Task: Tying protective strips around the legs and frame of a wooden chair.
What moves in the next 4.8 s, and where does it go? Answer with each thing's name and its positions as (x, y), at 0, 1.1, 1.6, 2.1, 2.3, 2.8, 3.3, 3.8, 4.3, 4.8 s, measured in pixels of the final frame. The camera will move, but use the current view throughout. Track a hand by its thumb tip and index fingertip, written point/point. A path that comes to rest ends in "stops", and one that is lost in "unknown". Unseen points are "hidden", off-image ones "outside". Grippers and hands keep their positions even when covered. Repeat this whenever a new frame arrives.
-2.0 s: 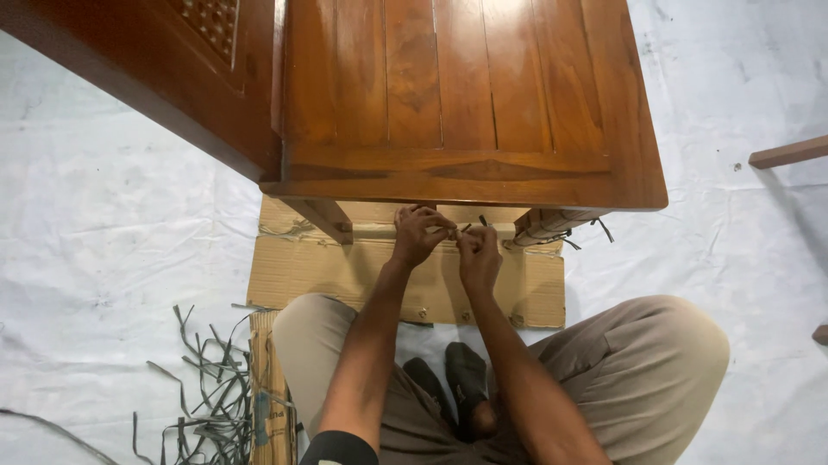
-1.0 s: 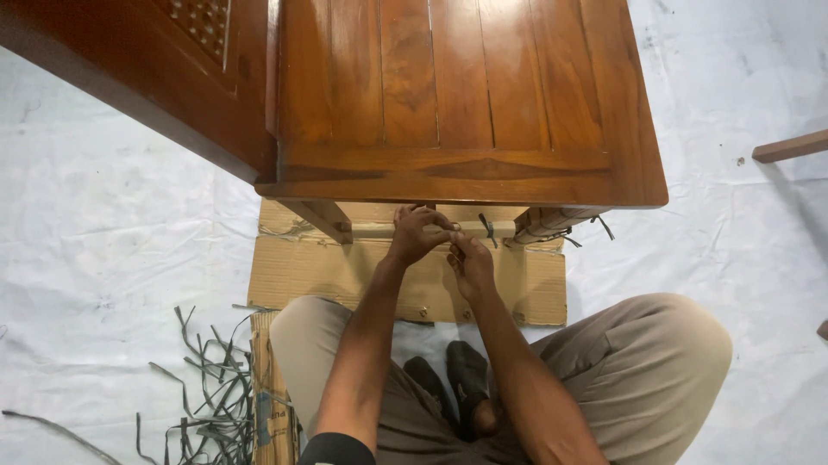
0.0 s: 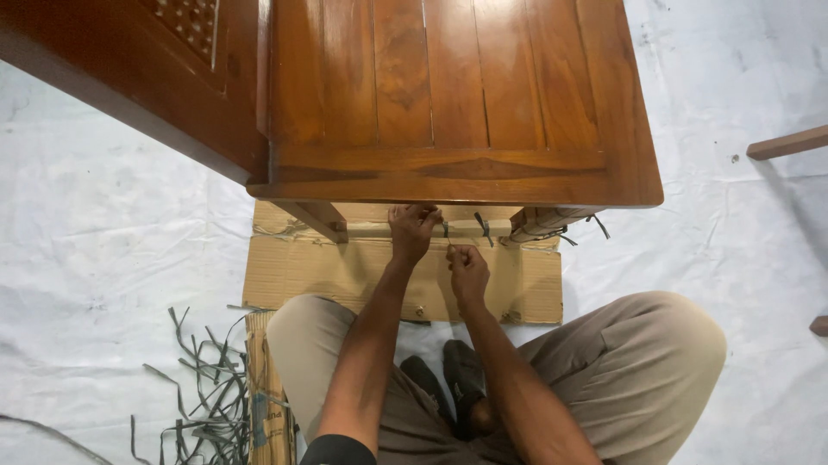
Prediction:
left hand: (442, 211)/(436, 211) (439, 231)/(444, 224) (439, 233)/(441, 229) (439, 231)/(441, 226) (438, 232)/(442, 228) (439, 230)/(437, 225) (441, 234)/(443, 228) (440, 231)/(440, 228) (438, 228)/(442, 225) (437, 223)/(443, 217)
right hand: (452, 249)/(451, 253) (445, 233)/(445, 231) (448, 230)/(453, 230) (447, 234)/(446, 231) (446, 235)/(446, 234) (445, 234)/(445, 230) (445, 236)/(445, 230) (443, 236)/(445, 235) (447, 246)/(446, 252) (446, 261)/(444, 268)

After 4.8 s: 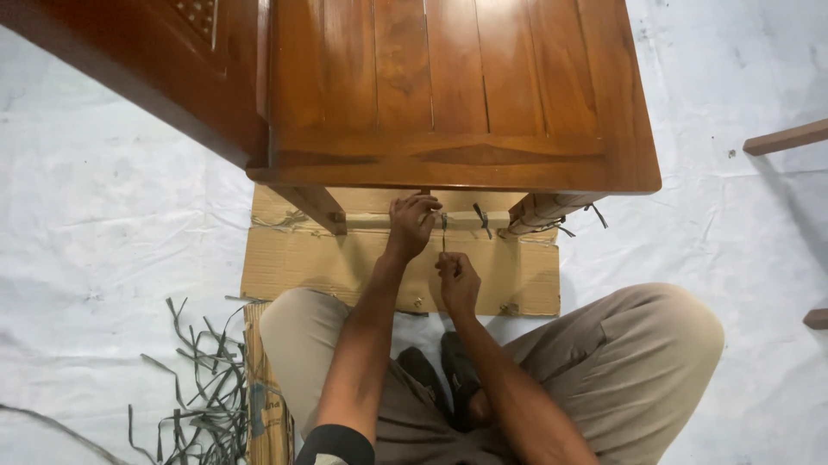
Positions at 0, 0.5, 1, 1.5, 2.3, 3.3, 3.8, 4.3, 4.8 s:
varnished wooden chair: (444, 71) (444, 71) (428, 74) (441, 61) (487, 90) stops
dark plastic tie strip: (411, 313) (411, 313) (411, 313) (411, 313) (411, 313) (378, 298) (392, 292) (384, 294) (384, 297)
left hand: (434, 216)/(441, 210) (375, 204)/(376, 195) (300, 204)/(253, 198) (326, 214)/(309, 202) (355, 244)/(333, 223) (375, 309)/(375, 299) (377, 287)/(371, 277) (339, 281)/(328, 278) (348, 281)/(340, 269)
right hand: (443, 253)/(441, 260) (520, 246)/(536, 239) (545, 214)/(578, 207) (564, 193)/(596, 179) (526, 206)/(543, 209) (403, 294)/(406, 293) (409, 309)/(410, 309) (418, 307)/(421, 311) (411, 306)/(410, 308)

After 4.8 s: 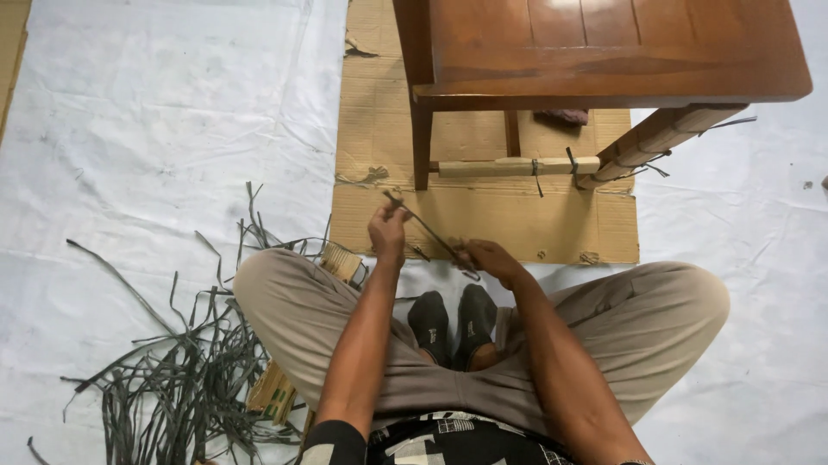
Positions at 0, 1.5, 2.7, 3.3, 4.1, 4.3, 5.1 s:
dark plastic tie strip: (433, 234) (495, 185) (487, 173) (493, 160) (489, 160) (486, 164) (488, 172)
left hand: (405, 210)/(399, 198) (476, 185)/(476, 157) (490, 154)/(464, 166) (490, 158)/(469, 170) (484, 154)/(476, 159) (486, 154)/(475, 159) (471, 158)/(476, 161)
right hand: (462, 241)/(457, 246) (498, 193)/(494, 199) (487, 178)/(482, 184) (495, 139)/(496, 145) (507, 181)/(498, 190) (493, 175)/(494, 174) (488, 185)/(483, 189)

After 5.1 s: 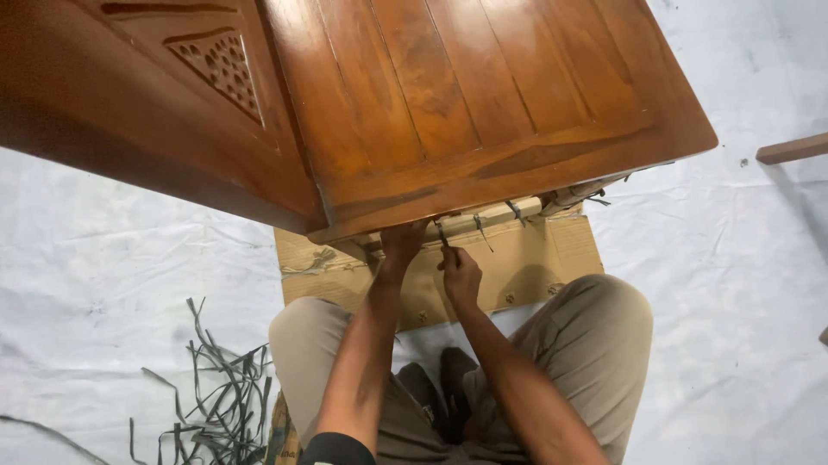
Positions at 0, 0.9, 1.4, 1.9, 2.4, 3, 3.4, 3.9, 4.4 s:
left hand: (421, 216)/(427, 217) (448, 233)/(441, 222) (451, 236)/(445, 222) (445, 231)/(441, 225) (443, 229)/(442, 223) (441, 226)/(434, 218) (432, 216)/(429, 210) (447, 224)/(434, 220) (448, 226)/(436, 226)
right hand: (445, 249)/(441, 251) (442, 246)/(448, 246) (451, 233)/(454, 233) (449, 239)/(451, 239) (450, 237)/(451, 240) (452, 236)/(453, 237) (453, 240)/(455, 242) (455, 237)/(458, 242) (441, 236)/(442, 230)

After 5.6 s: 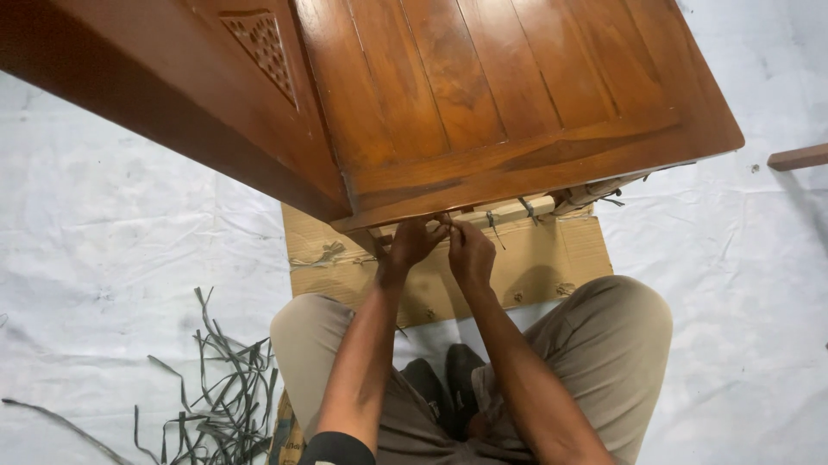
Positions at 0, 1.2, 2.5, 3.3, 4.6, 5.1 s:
dark plastic tie strip: hidden hidden hidden (358, 319) (391, 321) (408, 308)
left hand: (448, 227)/(445, 224) (447, 228)/(448, 222) (452, 227)/(446, 221) (431, 265)/(430, 260) (375, 310)/(378, 311) (402, 301)/(396, 300)
right hand: (454, 230)/(452, 228) (451, 231)/(450, 226) (454, 257)/(454, 263) (431, 298)/(433, 297) (412, 336)/(411, 330) (437, 309)/(445, 305)

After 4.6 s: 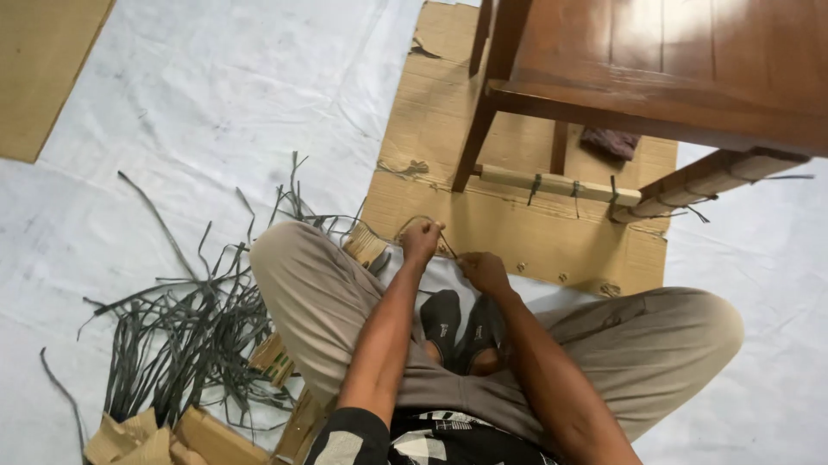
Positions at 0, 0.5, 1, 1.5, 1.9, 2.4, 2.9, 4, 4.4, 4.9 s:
dark plastic tie strip: (446, 243) (467, 235) (477, 240) (488, 232) (496, 218) (503, 197) (493, 203) (500, 172) stops
left hand: (438, 226)/(439, 232) (465, 226)/(459, 226) (473, 221)/(469, 219) (488, 234)/(486, 228) (494, 198)/(492, 198) (489, 171)/(504, 160) (493, 196)/(498, 161) (500, 170)/(500, 169) (502, 174)/(504, 173) (498, 179)/(498, 182)
right hand: (460, 263)/(459, 260) (492, 245)/(499, 249) (489, 256)/(486, 267) (492, 239)/(491, 236) (497, 235)/(501, 248) (501, 207)/(503, 208) (493, 197)/(498, 192) (508, 174)/(506, 188) (507, 160)/(503, 172) (517, 182)/(500, 202)

